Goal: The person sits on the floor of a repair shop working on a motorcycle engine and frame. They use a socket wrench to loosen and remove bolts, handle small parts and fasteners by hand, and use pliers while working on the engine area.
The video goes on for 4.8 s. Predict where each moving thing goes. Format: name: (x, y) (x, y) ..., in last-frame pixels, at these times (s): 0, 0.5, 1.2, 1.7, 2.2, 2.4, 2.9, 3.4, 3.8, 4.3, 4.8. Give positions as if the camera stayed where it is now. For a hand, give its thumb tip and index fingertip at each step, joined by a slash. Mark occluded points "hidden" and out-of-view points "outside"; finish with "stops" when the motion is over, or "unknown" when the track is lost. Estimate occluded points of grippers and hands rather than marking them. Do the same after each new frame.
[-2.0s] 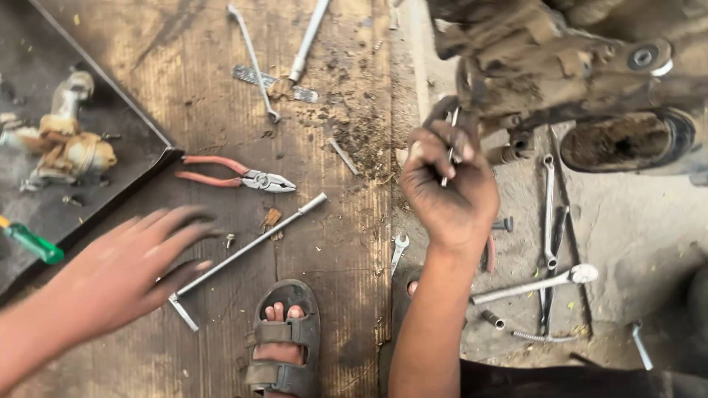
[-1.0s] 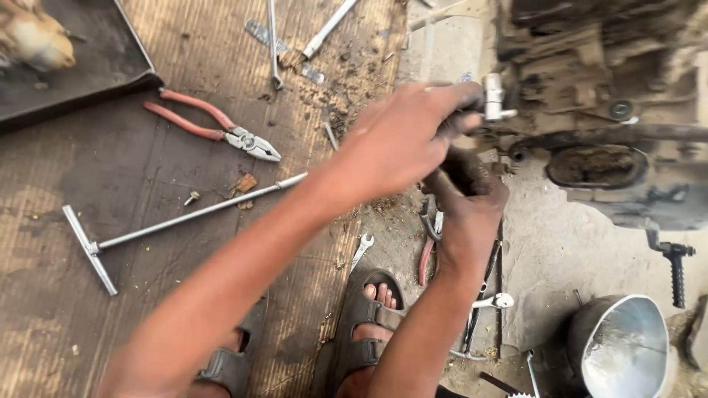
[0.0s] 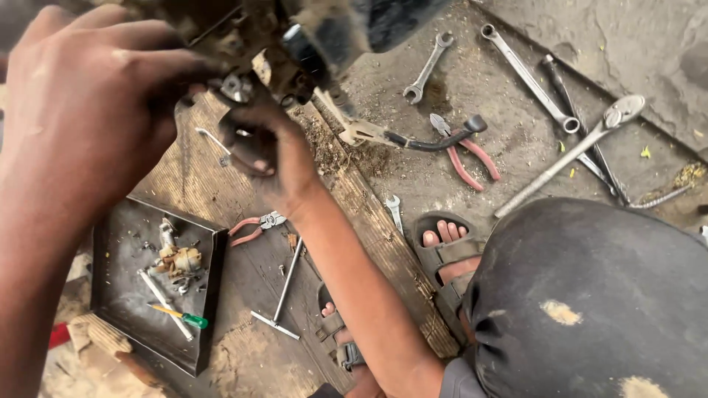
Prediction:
small steel spanner: (221, 86) (230, 60) (243, 25) (256, 11) (255, 7) (252, 1) outside outside outside outside outside
left hand: (170, 86)/(198, 62) (211, 81)/(233, 60) (198, 57)/(229, 33) (209, 47)/(233, 27) (223, 29)/outside (221, 24)/outside (200, 14)/(220, 4) outside outside outside outside
right hand: (243, 107)/(228, 96) (229, 96)/(213, 87) (251, 52)/(236, 80) (259, 39)/(232, 55) (267, 26)/(228, 33) (264, 24)/(234, 43) (257, 15)/(239, 26) (275, 5)/(254, 34) (272, 5)/(244, 20) (274, 0)/(245, 19) outside/(241, 9)

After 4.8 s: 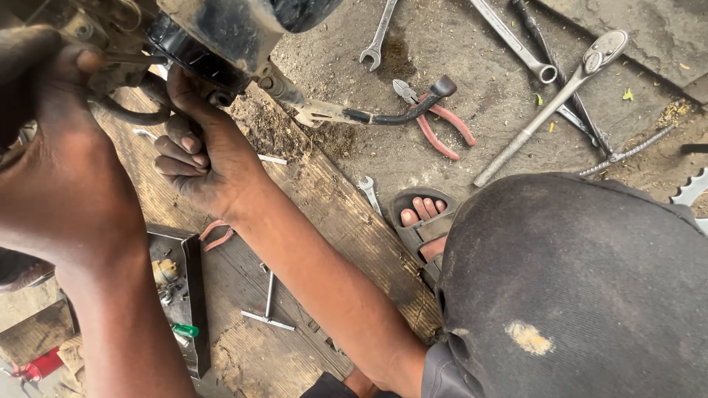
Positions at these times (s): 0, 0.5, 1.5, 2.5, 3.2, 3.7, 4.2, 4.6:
small steel spanner: (116, 57) (110, 64) (110, 83) (104, 48) (109, 49) (90, 87) (85, 83) (79, 95)
left hand: (61, 83)/(71, 61) (58, 102)/(54, 72) (65, 127)/(59, 117) (41, 115)/(68, 83) (45, 100)/(67, 64) (39, 130)/(59, 99) (48, 141)/(47, 115) (53, 150)/(62, 124)
right hand: (185, 74)/(156, 98) (182, 77)/(161, 95) (176, 68)/(162, 87) (182, 63)/(154, 68) (189, 116)/(209, 91) (167, 112)/(170, 93) (162, 102)/(169, 78) (159, 111)/(167, 87)

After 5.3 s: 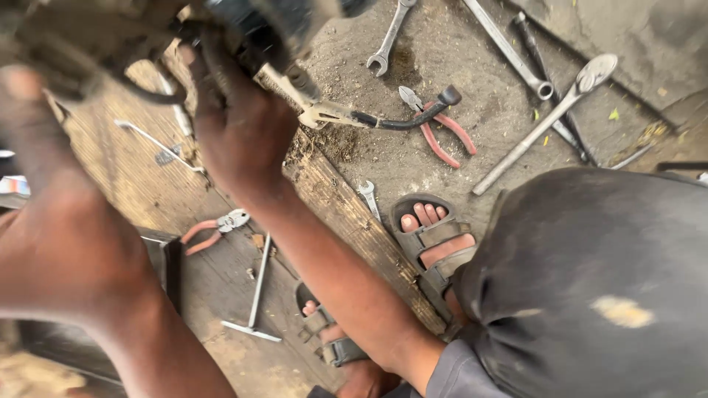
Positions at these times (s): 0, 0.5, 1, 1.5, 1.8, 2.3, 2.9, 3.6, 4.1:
T-handle socket wrench: (261, 276) (261, 276) (261, 276) (261, 276) (261, 276) (261, 276) (261, 276) (279, 238) (291, 211)
small steel spanner: hidden hidden hidden hidden hidden (49, 36) (23, 19) outside outside
left hand: (58, 120)/(52, 104) (22, 188)/outside (121, 193)/(101, 196) (164, 175)/(145, 168) (170, 173)/(154, 164) (169, 178)/(153, 169) (168, 177)/(152, 167) (140, 183)/(119, 167) (173, 219)/(171, 216)
right hand: (192, 62)/(205, 33) outside outside outside/(113, 4) (84, 37)/(77, 6) (73, 24)/(103, 62) (105, 11)/(97, 35) (70, 50)/outside outside

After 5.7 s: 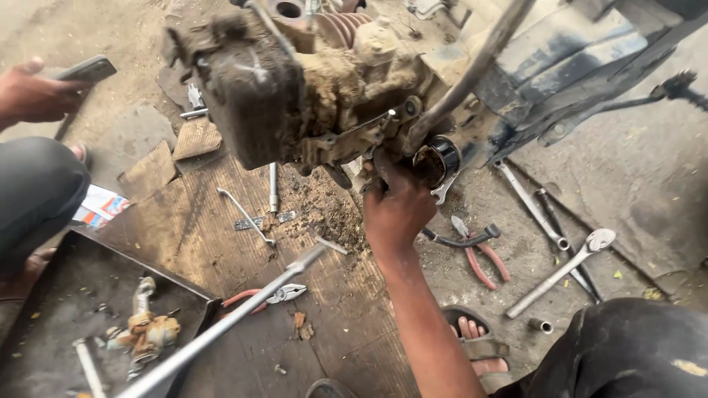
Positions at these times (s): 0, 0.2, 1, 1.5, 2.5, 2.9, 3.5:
T-handle socket wrench: hidden (118, 279) (249, 46) (305, 64) (280, 70) (290, 75) (248, 76)
right hand: (379, 167)/(378, 153) (381, 161)/(381, 141) (376, 157)/(377, 136) (377, 159)/(377, 136) (371, 163)/(375, 132) (370, 163)/(375, 134) (377, 154)/(378, 127)

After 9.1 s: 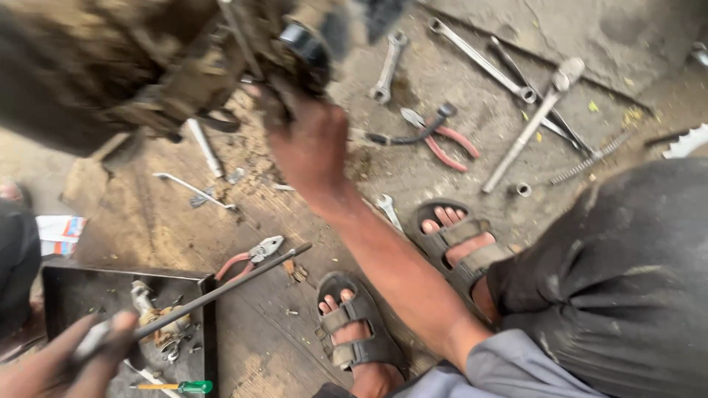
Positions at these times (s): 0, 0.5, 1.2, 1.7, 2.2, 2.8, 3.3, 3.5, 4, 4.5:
T-handle socket wrench: (205, 298) (333, 234) (281, 269) (313, 249) stops
small steel spanner: (238, 39) (282, 68) (281, 25) hidden hidden hidden (271, 77) (281, 80) (300, 101) (296, 109)
left hand: (130, 330)/(120, 331) (202, 289)/(200, 315) (178, 343)/(177, 351) (248, 326)/(246, 324) (258, 297)/(260, 286) (221, 114)/(219, 81) (222, 75)/(228, 39) (225, 84)/(228, 55) (247, 92)/(256, 86) (231, 105)/(224, 89)
right hand: (270, 94)/(268, 74) (278, 88)/(276, 76) (280, 77)/(283, 62) (260, 87)/(261, 69) (275, 97)/(283, 79) (279, 84)/(297, 66) (286, 113)/(296, 98) (298, 113)/(309, 96) (288, 109)/(298, 93) (299, 121)/(305, 108)

